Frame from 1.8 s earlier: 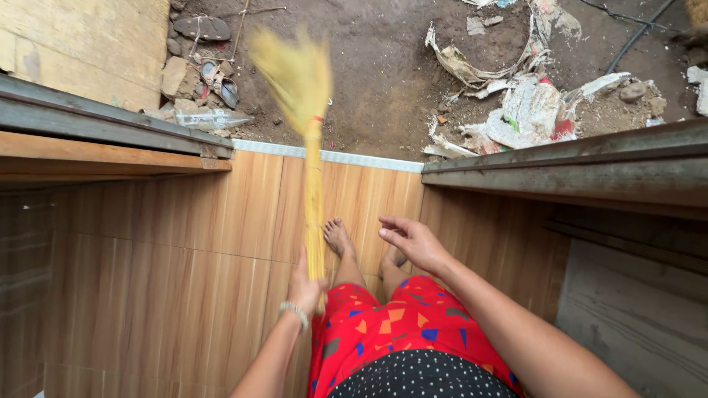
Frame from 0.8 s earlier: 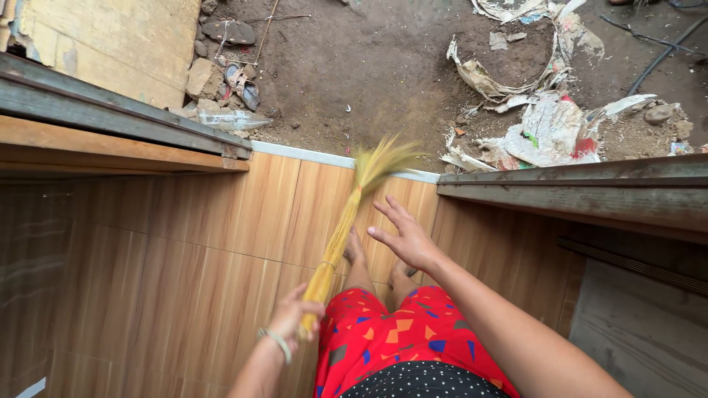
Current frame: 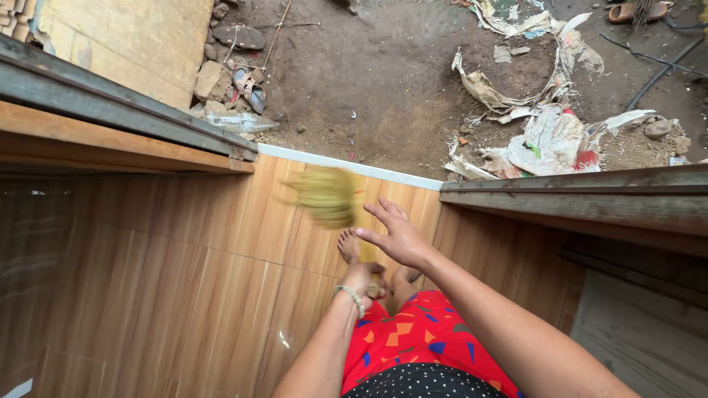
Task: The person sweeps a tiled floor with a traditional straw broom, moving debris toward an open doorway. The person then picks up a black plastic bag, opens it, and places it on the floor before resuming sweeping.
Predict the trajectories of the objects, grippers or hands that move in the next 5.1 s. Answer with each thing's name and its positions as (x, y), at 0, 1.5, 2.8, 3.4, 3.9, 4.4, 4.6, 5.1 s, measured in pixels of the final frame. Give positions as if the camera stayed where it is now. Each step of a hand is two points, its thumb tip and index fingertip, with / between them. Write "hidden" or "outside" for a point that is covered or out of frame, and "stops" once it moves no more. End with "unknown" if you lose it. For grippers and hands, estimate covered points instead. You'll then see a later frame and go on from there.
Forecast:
yellow straw broom: (350, 219) (297, 213) (300, 183) (292, 227) (297, 213) (282, 216) (372, 232) (313, 208)
left hand: (380, 262)/(385, 264) (308, 314)/(288, 290) (291, 277)/(279, 253) (234, 347)/(228, 301) (223, 292)/(237, 258) (249, 285)/(248, 255) (326, 296)/(330, 264) (288, 267)/(284, 250)
right hand: (359, 234)/(367, 205) (370, 239)/(372, 225) (374, 250)/(376, 236) (372, 256)/(374, 241) (373, 256)/(375, 241) (375, 253)/(378, 233) (376, 252)/(380, 235) (383, 249)/(384, 233)

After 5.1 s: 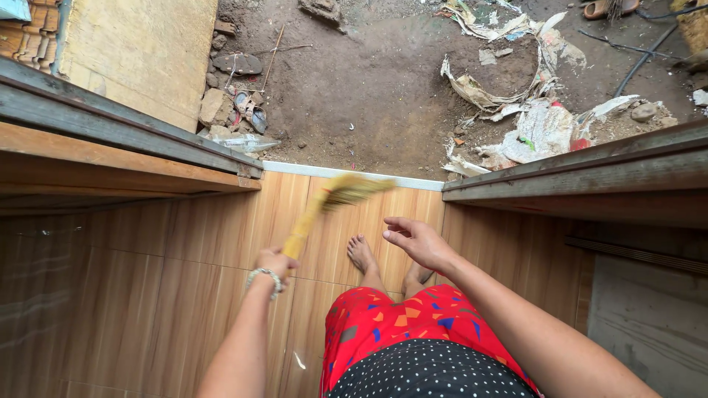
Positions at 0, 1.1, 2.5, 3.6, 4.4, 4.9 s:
yellow straw broom: (317, 207) (438, 232) (438, 233) (429, 165) (358, 235) (403, 163)
left hand: (297, 265)/(292, 250) (349, 328)/(357, 302) (389, 277)/(373, 252) (417, 202)/(414, 203) (333, 267)/(328, 271) (399, 273)/(383, 235)
right hand: (387, 235)/(387, 222) (394, 238)/(396, 224) (471, 210)/(473, 191) (526, 226)/(522, 211) (461, 242)/(455, 227) (443, 245)/(439, 232)

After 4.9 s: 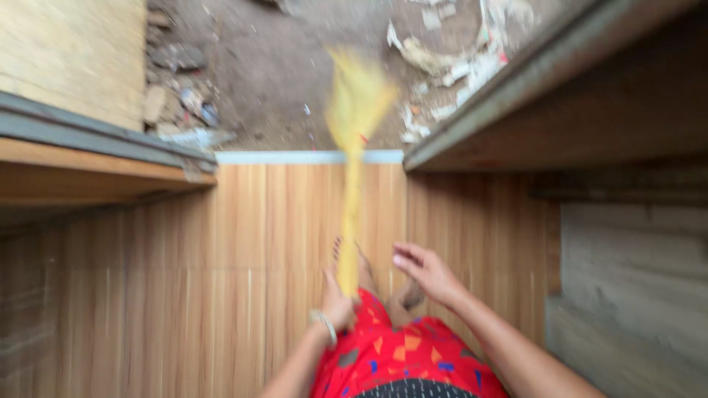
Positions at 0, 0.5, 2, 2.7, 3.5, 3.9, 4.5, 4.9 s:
yellow straw broom: (353, 177) (290, 235) (246, 309) outside (242, 279) (288, 336) outside outside
left hand: (357, 289)/(338, 251) (306, 299)/(286, 290) (301, 334)/(294, 331) outside (325, 374)/(297, 356) (332, 396)/(324, 370) outside outside
right hand: (394, 257)/(392, 244) (371, 264)/(369, 250) (287, 317)/(271, 279) (272, 274)/(259, 245) (261, 303)/(254, 276) (252, 364)/(251, 331) outside outside

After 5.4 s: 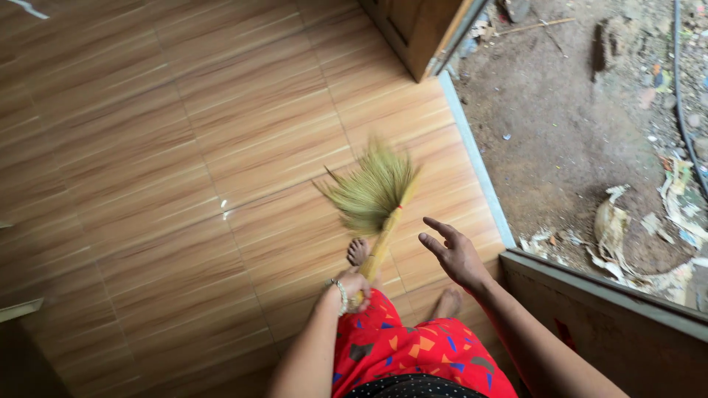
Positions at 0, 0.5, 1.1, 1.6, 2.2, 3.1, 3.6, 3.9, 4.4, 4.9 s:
yellow straw broom: (391, 221) (543, 212) (335, 282) (491, 257) (375, 280) (575, 238) (392, 289) (318, 394) (482, 286) (359, 368)
left hand: (370, 291)/(371, 274) (510, 278)/(503, 270) (376, 381)/(348, 358) (518, 323)/(514, 287) outside/(374, 379) (543, 317)/(537, 310) outside/(382, 382) outside (494, 369)/(474, 338) outside
right hand: (423, 237)/(429, 219) (542, 264)/(538, 246) (530, 262)/(524, 226) (539, 283)/(534, 256) (505, 279)/(501, 244) (527, 291)/(524, 260) (499, 307)/(495, 275) (497, 320)/(490, 285) (510, 338)/(501, 305) (487, 341)/(477, 309)

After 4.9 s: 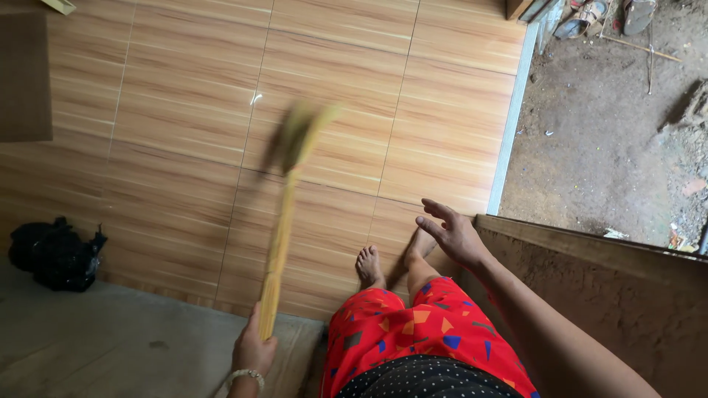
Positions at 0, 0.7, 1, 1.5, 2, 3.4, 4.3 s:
yellow straw broom: (287, 210) (403, 198) (436, 182) (186, 179) outside outside (45, 185)
crumpled black bag: (55, 255) (55, 255) (55, 255) (55, 255) (55, 255) (56, 289) (98, 186)
left hand: (272, 333)/(256, 295) (392, 264)/(395, 239) (347, 260)/(350, 228) (129, 301)/(131, 260) outside (11, 283)/outside outside
right hand: (419, 219)/(425, 201) (400, 215)/(408, 195) (352, 222)/(359, 199) (162, 272)/(155, 252) (22, 287)/outside outside (21, 204)/(36, 187)

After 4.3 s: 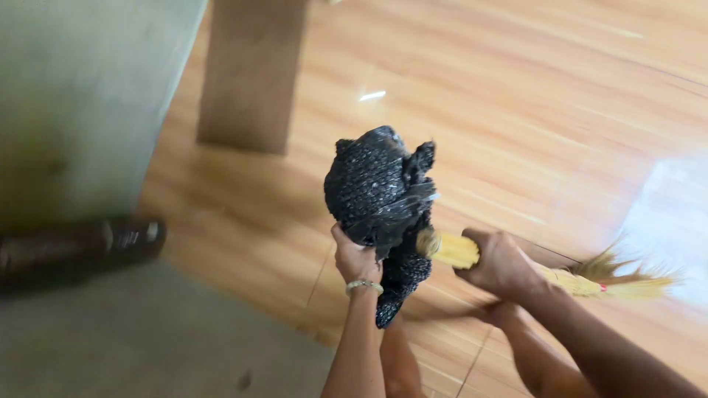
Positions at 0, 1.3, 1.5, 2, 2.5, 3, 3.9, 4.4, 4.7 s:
yellow straw broom: (548, 276) outside outside outside (612, 323) (645, 302) (649, 292) (684, 267) (655, 280)
crumpled black bag: (379, 210) outside outside (671, 325) (618, 297) (644, 277) (646, 269) (655, 237) (652, 239)
left hand: (375, 232)/(343, 215) outside outside (671, 325)/(684, 333) (631, 295)/(638, 312) (652, 273)/(658, 288) (667, 268)/(667, 283) (680, 233)/(687, 237) (676, 236)/(681, 241)
right hand: (451, 268)/(458, 246) outside outside (655, 371)/(650, 375) (612, 311)/(634, 322) (641, 299)/(657, 306) (642, 288)/(663, 298) (678, 263)/(694, 272) (671, 269)/(686, 271)

